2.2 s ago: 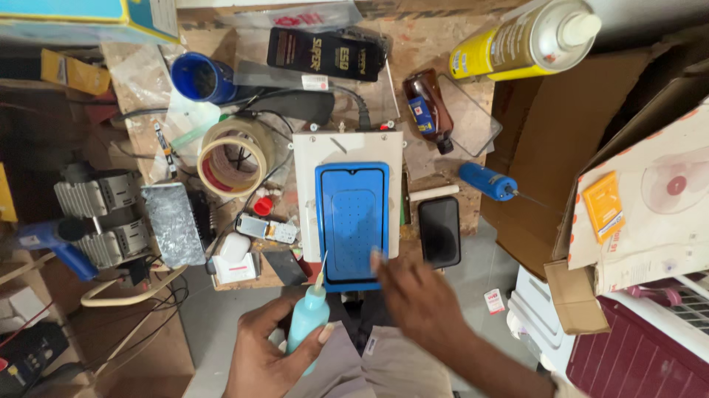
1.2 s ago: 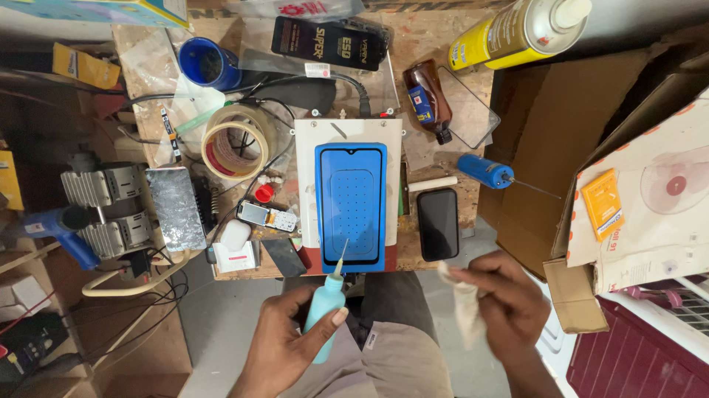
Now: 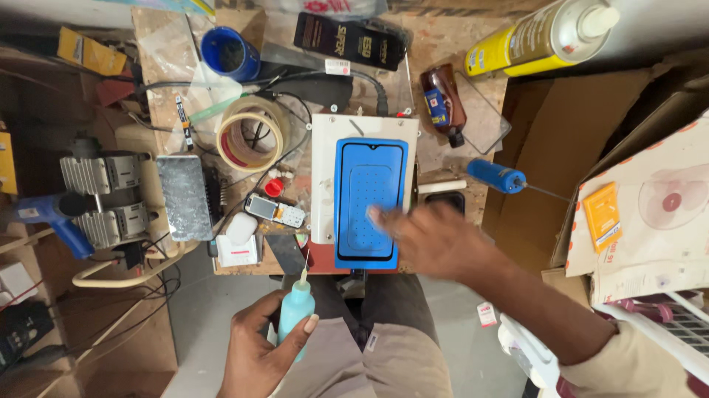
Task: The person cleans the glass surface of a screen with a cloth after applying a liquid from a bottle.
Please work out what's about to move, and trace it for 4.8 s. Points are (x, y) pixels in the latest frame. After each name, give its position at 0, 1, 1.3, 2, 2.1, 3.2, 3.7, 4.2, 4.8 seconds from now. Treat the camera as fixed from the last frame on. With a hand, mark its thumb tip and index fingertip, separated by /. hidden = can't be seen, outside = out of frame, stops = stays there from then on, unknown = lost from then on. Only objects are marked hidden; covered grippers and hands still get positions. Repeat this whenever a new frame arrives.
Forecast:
light blue needle-tip bottle: (296, 317) (295, 319) (291, 320) (249, 321) (251, 319) (251, 329) (241, 328) (246, 323) (251, 324)
small white cloth: (373, 213) (371, 225) (373, 199) (399, 197) (387, 201) (361, 251) (378, 253) (382, 252) (350, 259)
left hand: (312, 317)/(302, 301) (311, 324)/(301, 301) (305, 327)/(295, 299) (262, 324)/(253, 296) (264, 323)/(256, 298) (265, 330)/(253, 300) (254, 328)/(243, 297) (259, 328)/(247, 297) (268, 327)/(255, 294)
right hand: (409, 238)/(387, 213) (399, 238)/(370, 216) (406, 228)/(371, 202) (411, 210)/(402, 200) (410, 214)/(397, 203) (384, 258)/(370, 244) (394, 259)/(380, 247) (396, 262)/(384, 251) (377, 258)/(354, 240)

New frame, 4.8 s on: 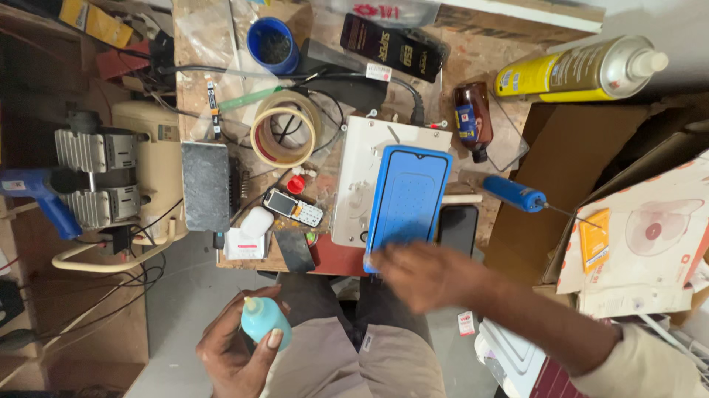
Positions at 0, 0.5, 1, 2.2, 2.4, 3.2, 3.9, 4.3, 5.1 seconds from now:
light blue needle-tip bottle: (265, 322) (269, 320) (282, 317) (310, 305) (341, 301) (355, 323) (299, 315) (285, 316) (275, 318)
small white cloth: (369, 263) (380, 212) (370, 248) (479, 233) (453, 270) (477, 312) (374, 262) (362, 263) (370, 273)
left hand: (282, 326)/(270, 292) (288, 324)/(276, 290) (299, 321)/(288, 288) (321, 317)/(315, 283) (355, 311)/(348, 283) (367, 319)/(363, 319) (317, 326)/(304, 293) (303, 327)/(291, 293) (294, 327)/(282, 296)
right hand: (395, 264)/(376, 245) (399, 235)/(384, 214) (385, 260)/(374, 237) (498, 248)/(484, 222) (462, 276)/(460, 261) (471, 312)/(478, 310) (389, 269)/(382, 257) (383, 261)/(371, 244) (388, 285)/(371, 267)

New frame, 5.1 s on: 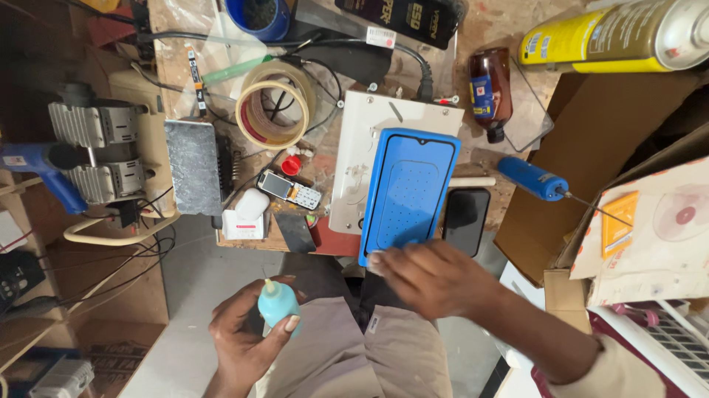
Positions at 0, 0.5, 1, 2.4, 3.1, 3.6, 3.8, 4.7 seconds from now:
light blue needle-tip bottle: (278, 306) (276, 311) (280, 313) (287, 297) (302, 301) (299, 307) (294, 309) (270, 330)
small white cloth: (376, 262) (387, 178) (399, 143) (424, 229) (426, 173) (431, 186) (420, 256) (400, 212)
left hand: (297, 315)/(286, 283) (295, 318)/(284, 285) (294, 321)/(282, 287) (301, 308)/(286, 270) (315, 312)/(301, 273) (313, 317)/(298, 280) (309, 316)/(292, 278) (288, 334)/(269, 299)
right hand: (394, 274)/(378, 256) (402, 190)/(395, 180) (409, 161)/(414, 162) (426, 233)/(423, 216) (433, 196)/(433, 173) (438, 205)/(440, 188) (423, 264)/(426, 251) (408, 220)/(402, 213)

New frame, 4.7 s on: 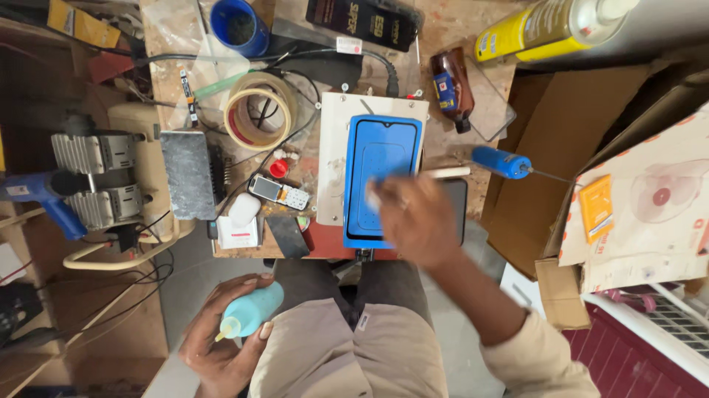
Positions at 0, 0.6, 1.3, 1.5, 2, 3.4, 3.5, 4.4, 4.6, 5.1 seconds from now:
light blue needle-tip bottle: (251, 311) (240, 285) (267, 116) (280, 101) (284, 100) (255, 105) stops
small white cloth: (373, 197) (339, 293) (486, 349) hidden hidden hidden hidden (495, 290) (505, 287) (519, 267)
black-bordered phone screen glass: (381, 180) (381, 180) (381, 180) (381, 180) (381, 180) (381, 180) (381, 180) (368, 156) (363, 164) (349, 163)
left hand: (271, 319)/(251, 284) (242, 318)/(216, 292) (263, 146)/(239, 119) (274, 128)/(258, 100) (275, 128)/(257, 98) (252, 278)/(228, 249) (270, 266)/(248, 237) (379, 170)/(328, 148) (376, 170)/(326, 153) (368, 178)/(323, 159)
right hand: (382, 205)/(375, 197) (351, 295)/(338, 288) (485, 352)/(484, 337) (468, 355)/(465, 340) (463, 355)/(465, 343) (381, 209)/(393, 195) (382, 209)/(396, 197) (488, 289)/(490, 272) (496, 286)/(497, 268) (502, 269)/(502, 251)

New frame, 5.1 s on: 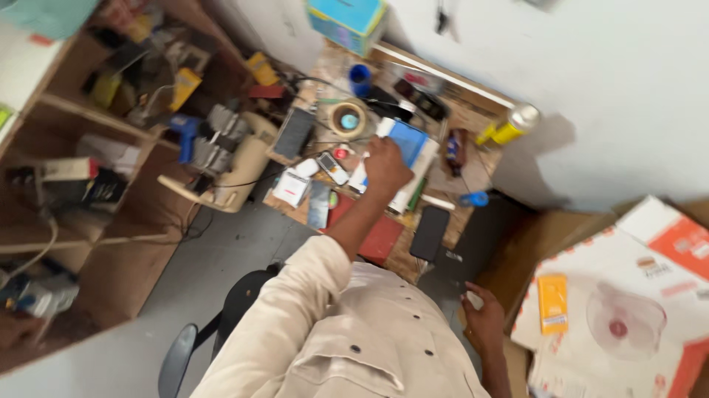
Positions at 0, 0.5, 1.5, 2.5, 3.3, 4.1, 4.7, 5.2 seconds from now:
small white cloth: (474, 300) (435, 266) (326, 247) hidden hidden hidden hidden hidden
black-bordered phone screen glass: (401, 146) (371, 163) (146, 231) (35, 283) (193, 85) (246, 61) (195, 46) (185, 46)
clear plastic spray bottle: hidden hidden hidden outside (286, 160) (303, 166) (224, 145) (258, 152)
left hand: (403, 170)/(385, 144) (375, 182)/(349, 137) (161, 242)/(143, 212) (68, 282)/(45, 273) (171, 102)/(239, 75) (217, 70)/(290, 59) (170, 66)/(249, 45) (163, 71)/(238, 38)
right hand: (461, 296)/(466, 282) (416, 264)/(417, 248) (290, 227)/(288, 218) outside (280, 165)/(291, 115) (296, 167)/(329, 105) (221, 155)/(210, 107) (251, 163)/(247, 116)

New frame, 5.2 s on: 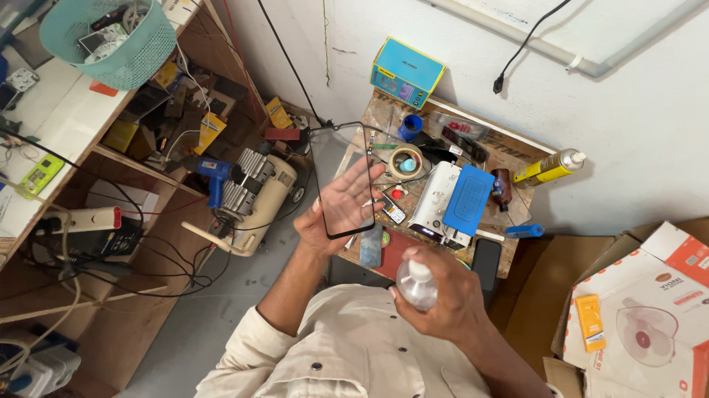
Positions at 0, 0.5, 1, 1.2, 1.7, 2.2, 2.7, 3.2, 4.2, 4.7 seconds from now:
black-bordered phone screen glass: (342, 181) (353, 202) (326, 195) (320, 190) (320, 176) (331, 193) (354, 203) (391, 265) (312, 327) (329, 335)
clear plastic spray bottle: (418, 284) (448, 255) (417, 281) (418, 278) (404, 269) (406, 252) (406, 267) (421, 309) (551, 269) (512, 287)
left hand: (317, 206)/(368, 160) (335, 239)/(375, 182) (328, 224)/(343, 163) (328, 192)/(318, 172) (291, 176)/(305, 135) (300, 195)/(342, 156) (330, 216)/(372, 174) (369, 271)/(406, 249) (289, 331)/(324, 301) (310, 340)/(343, 315)
right hand: (394, 289)/(415, 252) (412, 264)/(450, 218) (391, 286)/(409, 244) (393, 283)/(409, 241) (384, 278)/(397, 237) (381, 264)/(400, 217) (383, 276)/(402, 234) (396, 312)/(428, 291) (533, 254)/(587, 267) (448, 303)/(467, 298)

